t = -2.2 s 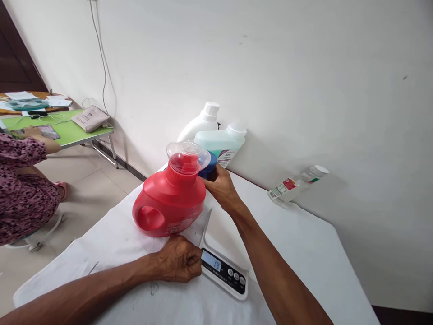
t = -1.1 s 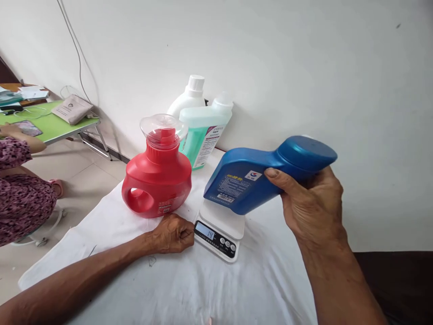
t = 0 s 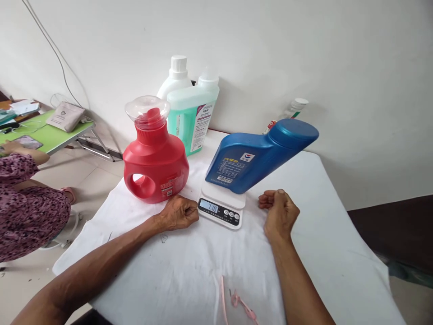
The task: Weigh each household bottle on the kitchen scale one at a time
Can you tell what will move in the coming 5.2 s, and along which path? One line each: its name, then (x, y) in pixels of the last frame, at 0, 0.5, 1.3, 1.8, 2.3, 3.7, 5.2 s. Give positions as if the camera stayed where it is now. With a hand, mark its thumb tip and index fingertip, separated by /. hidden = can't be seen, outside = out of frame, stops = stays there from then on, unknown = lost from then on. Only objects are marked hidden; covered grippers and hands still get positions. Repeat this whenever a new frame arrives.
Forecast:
blue oil bottle: (248, 160) (248, 160) (248, 160) (248, 160) (248, 160) (248, 160) (342, 143)
right hand: (278, 185)/(265, 194) (271, 184)/(258, 194) (261, 183)/(253, 195) (260, 182)/(252, 195) (259, 183)/(253, 196) (257, 184)/(252, 196) (335, 135)/(366, 132)

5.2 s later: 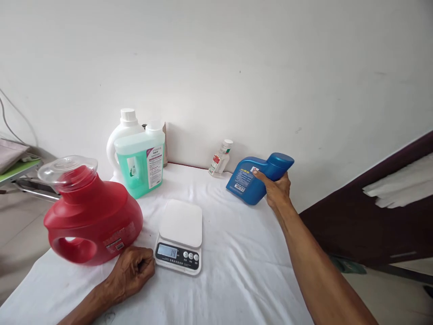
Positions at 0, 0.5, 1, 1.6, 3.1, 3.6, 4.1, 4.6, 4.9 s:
blue oil bottle: (254, 178) (247, 170) (262, 165) stops
translucent jug of green liquid: (142, 162) (142, 162) (142, 162) (142, 162) (155, 165) (192, 178) (198, 187) (193, 191) (202, 191)
left hand: (149, 266)/(137, 270) (149, 264)/(138, 271) (147, 273)/(139, 277) (148, 275)/(138, 278) (149, 275)/(139, 276) (148, 273)/(138, 275) stops
right hand: (251, 172)/(268, 168) (247, 165)/(261, 160) (243, 177)/(272, 179) (147, 175)/(161, 158) (150, 158)/(161, 153) (197, 177)/(211, 156) (203, 190)/(220, 172) (201, 196)/(221, 168) (242, 200)/(227, 197)

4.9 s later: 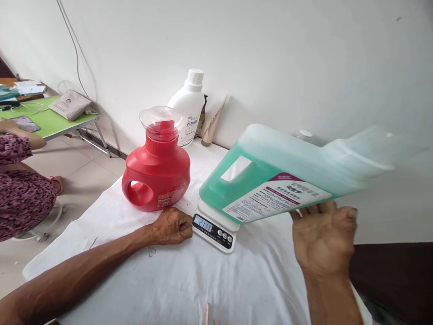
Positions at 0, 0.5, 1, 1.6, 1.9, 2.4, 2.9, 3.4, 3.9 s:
translucent jug of green liquid: (274, 179) (277, 181) (277, 181) (277, 181) (277, 181) (277, 181) (277, 181) (262, 179) (287, 178)
right hand: (348, 205)/(305, 194) (283, 227)/(260, 229) (280, 223)/(257, 227) (263, 220)/(252, 230) (261, 220)/(251, 230) (259, 219)/(250, 230) (290, 223)/(285, 210) (285, 185)/(294, 167) (322, 170)/(331, 164)

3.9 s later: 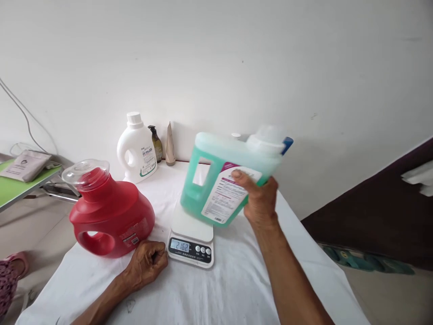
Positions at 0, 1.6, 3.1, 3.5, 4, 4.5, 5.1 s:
translucent jug of green liquid: (225, 180) (267, 165) stops
red detergent jug with clear cap: (112, 216) (112, 216) (189, 183) (197, 186) (199, 187) (195, 190) (195, 190)
left hand: (162, 258)/(151, 260) (73, 264)/(49, 284) (158, 175)/(144, 197) (181, 176)/(163, 196) (180, 178)/(166, 198) (143, 197)/(144, 217) (150, 203)/(145, 219)
right hand: (230, 169)/(240, 162) (243, 214)/(256, 215) (249, 227)/(233, 233) (250, 226)/(230, 235) (247, 227)/(229, 235) (240, 228)/(226, 236) (235, 229)/(224, 237)

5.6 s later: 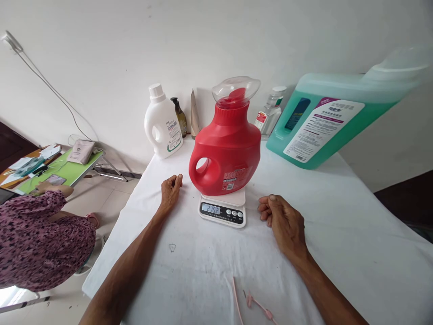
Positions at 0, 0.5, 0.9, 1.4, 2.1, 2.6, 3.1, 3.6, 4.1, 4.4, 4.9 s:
red detergent jug with clear cap: (227, 153) (227, 153) (241, 156) (288, 105) (299, 112) (271, 116) stops
white detergent jug: (163, 124) (163, 124) (163, 124) (163, 124) (163, 124) (163, 124) (163, 127) (151, 142) (199, 147) (223, 147) (227, 145)
left hand: (182, 174)/(178, 188) (186, 161)/(188, 158) (220, 143)/(194, 163) (248, 88)/(225, 122) (255, 100)/(238, 125) (246, 110)/(234, 124) (160, 120)/(155, 129) (145, 135)/(141, 144) (180, 140)/(167, 160) (211, 141)/(195, 155) (220, 138)/(208, 146)
right hand: (273, 193)/(259, 204) (275, 191)/(260, 204) (287, 192)/(268, 206) (287, 191)/(269, 207) (285, 191)/(266, 206) (276, 194)/(263, 205) (273, 193)/(262, 205) (272, 192)/(261, 204) (274, 192)/(261, 204) (279, 193)/(263, 204) (279, 193)/(263, 204)

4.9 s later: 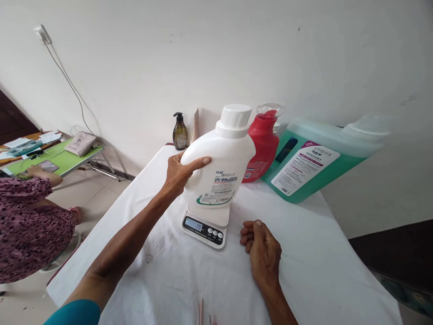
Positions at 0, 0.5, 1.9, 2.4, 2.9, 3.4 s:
left hand: (211, 158)/(200, 162) (204, 162)/(196, 164) (173, 177)/(171, 190) (179, 188)/(172, 194) stops
right hand: (257, 218)/(243, 227) (257, 218)/(243, 227) (244, 220)/(240, 229) (239, 221)/(239, 230) stops

